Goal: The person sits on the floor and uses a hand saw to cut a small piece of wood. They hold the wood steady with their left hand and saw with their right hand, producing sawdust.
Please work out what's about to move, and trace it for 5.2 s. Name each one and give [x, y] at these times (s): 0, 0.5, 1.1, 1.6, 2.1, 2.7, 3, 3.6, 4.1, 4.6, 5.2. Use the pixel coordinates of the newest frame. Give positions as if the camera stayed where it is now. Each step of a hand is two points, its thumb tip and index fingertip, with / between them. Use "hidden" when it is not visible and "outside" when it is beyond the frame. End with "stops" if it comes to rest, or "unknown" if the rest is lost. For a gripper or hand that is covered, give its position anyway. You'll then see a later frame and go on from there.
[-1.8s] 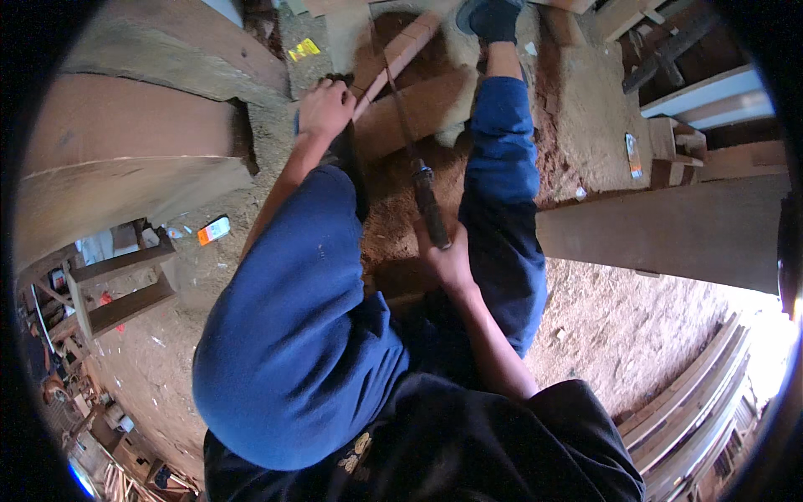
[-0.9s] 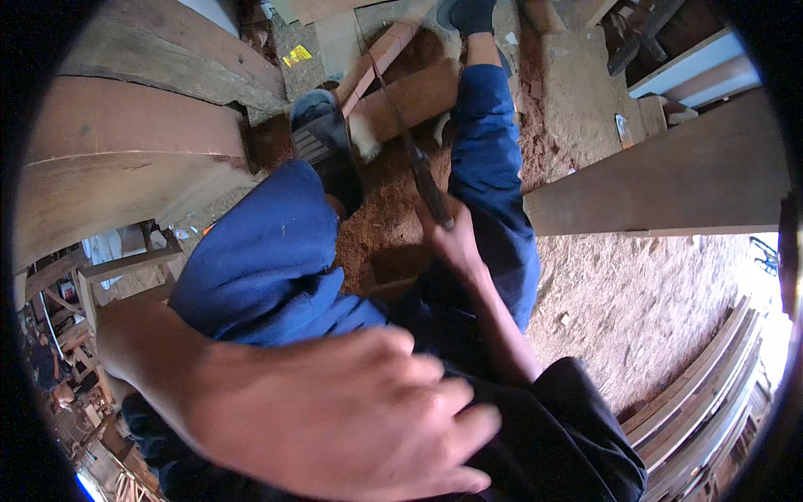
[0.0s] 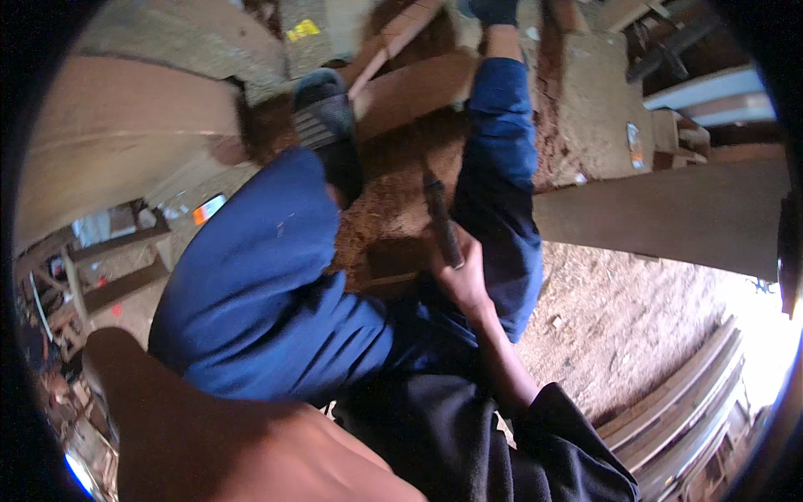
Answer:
hand saw with dark handle: [432, 186] [431, 174] [422, 133] [423, 142] [427, 164] [431, 181] [431, 178] [425, 169] [425, 154] [427, 130] [433, 171]
left hand: [387, 451]/[381, 422] [446, 453]/[466, 448] [456, 478]/[484, 466] [442, 478]/[466, 472] [453, 490]/[474, 481] [453, 485]/[475, 480] [443, 486]/[465, 474] [437, 487]/[459, 478] [445, 486]/[474, 476] [454, 489]/[480, 481] [453, 482]/[475, 480]
right hand: [428, 232]/[429, 234] [425, 228]/[426, 233] [418, 191]/[422, 199] [420, 200]/[425, 209] [423, 221]/[427, 225] [429, 230]/[429, 234] [425, 231]/[428, 236] [419, 220]/[422, 224] [419, 212]/[420, 215] [425, 195]/[427, 203] [424, 221]/[428, 226]

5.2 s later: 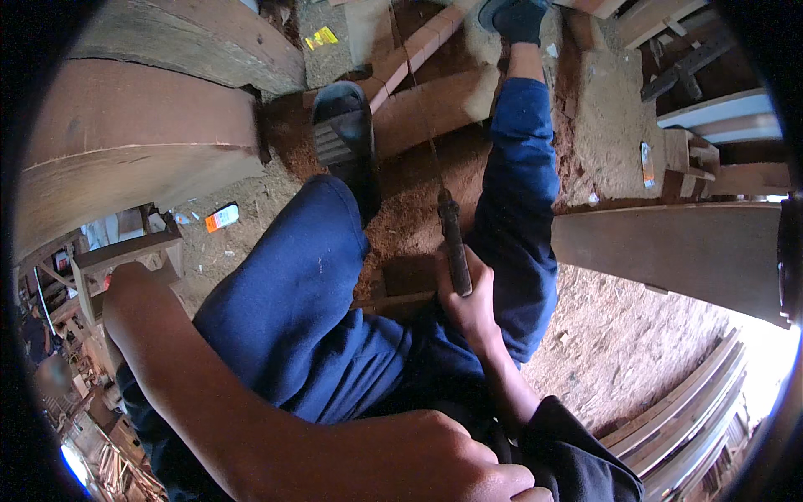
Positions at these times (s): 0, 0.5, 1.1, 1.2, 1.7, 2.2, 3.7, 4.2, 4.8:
hand saw with dark handle: [444, 196] [464, 203] [437, 160] [436, 152] [445, 170] [443, 197] [443, 191] [443, 168] [445, 194]
left hand: outside outside outside outside outside outside outside [508, 499]/[523, 500] outside
right hand: [436, 247]/[439, 252] [457, 261]/[457, 256] [436, 222]/[438, 226] [439, 216]/[441, 221] [445, 235]/[446, 239] [439, 255]/[439, 256] [443, 247]/[444, 253] [441, 228]/[442, 235] [442, 247]/[443, 250]

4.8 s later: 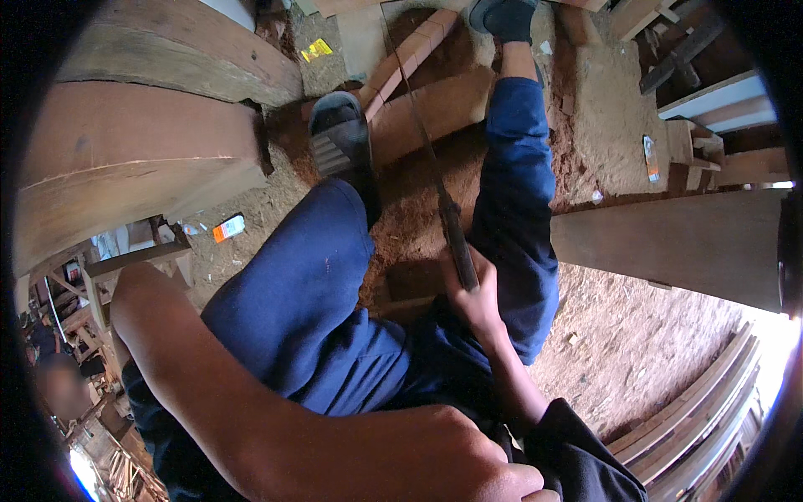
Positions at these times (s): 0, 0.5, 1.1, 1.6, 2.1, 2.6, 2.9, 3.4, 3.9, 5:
hand saw with dark handle: [444, 198] [453, 215] [443, 178] [445, 170] [459, 194] [483, 183] [478, 178] [462, 185] [462, 202] [448, 165]
left hand: outside outside outside outside outside [512, 490]/[523, 483] [499, 500]/[521, 492] [497, 496]/[516, 491] outside/[507, 501] outside/[515, 498]
right hand: [442, 251]/[444, 254] [451, 269]/[451, 273] [446, 239]/[444, 239] [443, 237]/[445, 235] [459, 246]/[458, 247] [483, 235]/[483, 240] [480, 234]/[480, 239] [466, 240]/[466, 240] [462, 251]/[462, 249] [451, 222]/[452, 225]

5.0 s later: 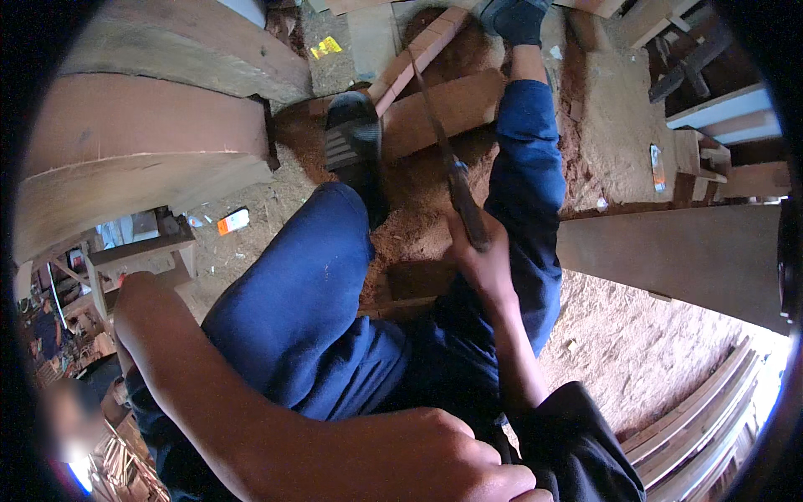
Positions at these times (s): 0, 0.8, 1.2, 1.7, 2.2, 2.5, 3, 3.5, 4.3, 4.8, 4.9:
hand saw with dark handle: [452, 167] [455, 163] [452, 164] [461, 188] [458, 188] [459, 192] [458, 198] [455, 188] [456, 200] [454, 172] [448, 158]
right hand: [453, 224]/[454, 227] [456, 218]/[458, 225] [451, 218]/[454, 229] [459, 232]/[457, 239] [458, 237]/[460, 243] [455, 240]/[459, 247] [452, 245]/[457, 254] [454, 236]/[456, 239] [455, 248]/[456, 255] [450, 227]/[452, 230] [452, 217]/[452, 223]

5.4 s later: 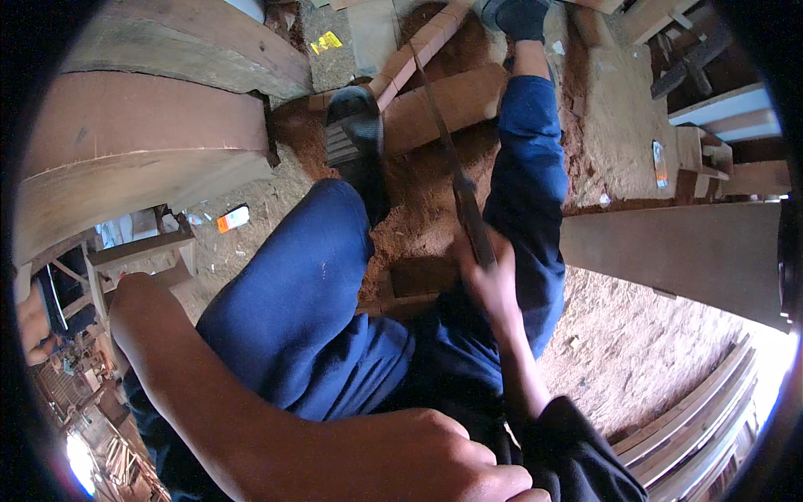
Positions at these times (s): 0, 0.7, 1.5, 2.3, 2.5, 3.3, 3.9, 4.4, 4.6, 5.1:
hand saw with dark handle: [460, 182] [453, 153] [449, 153] [455, 156] [463, 185] [454, 151] [462, 200] [458, 179] [462, 180] [471, 201]
right hand: [458, 238]/[459, 248] [454, 226]/[454, 234] [450, 220]/[453, 229] [455, 215]/[453, 222] [458, 230]/[459, 239] [456, 214]/[454, 219] [459, 251]/[461, 261] [457, 229]/[455, 234] [463, 237]/[462, 241] [465, 244]/[467, 251]

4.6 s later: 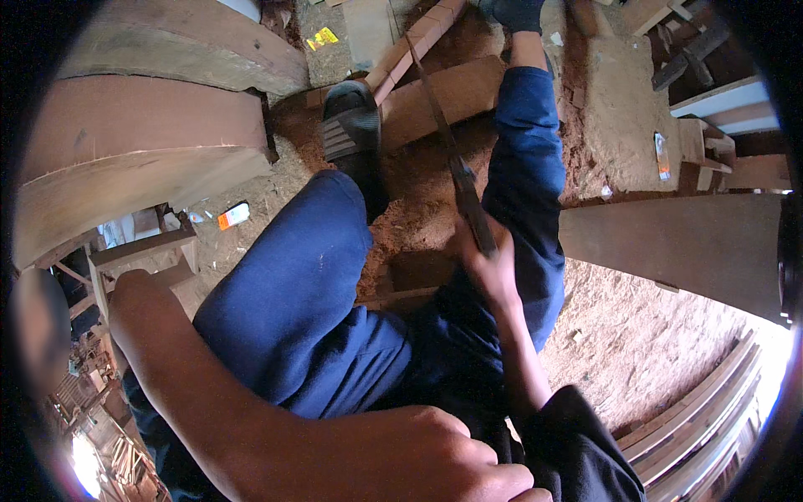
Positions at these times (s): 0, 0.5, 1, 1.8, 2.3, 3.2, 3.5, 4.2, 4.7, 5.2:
hand saw with dark handle: [459, 172] [468, 193] [468, 187] [462, 189] [462, 190] [458, 174] [464, 189] [447, 135] [453, 165] [460, 194]
left hand: outside outside outside outside [475, 501]/[489, 498] outside outside/[486, 501] outside outside outside
right hand: [461, 229]/[460, 234] [463, 236]/[465, 243] [465, 234]/[466, 238] [458, 235]/[460, 242] [459, 235]/[459, 238] [458, 221]/[458, 230] [459, 232]/[462, 241] [447, 191]/[451, 203] [452, 219]/[452, 225] [451, 247]/[454, 237]

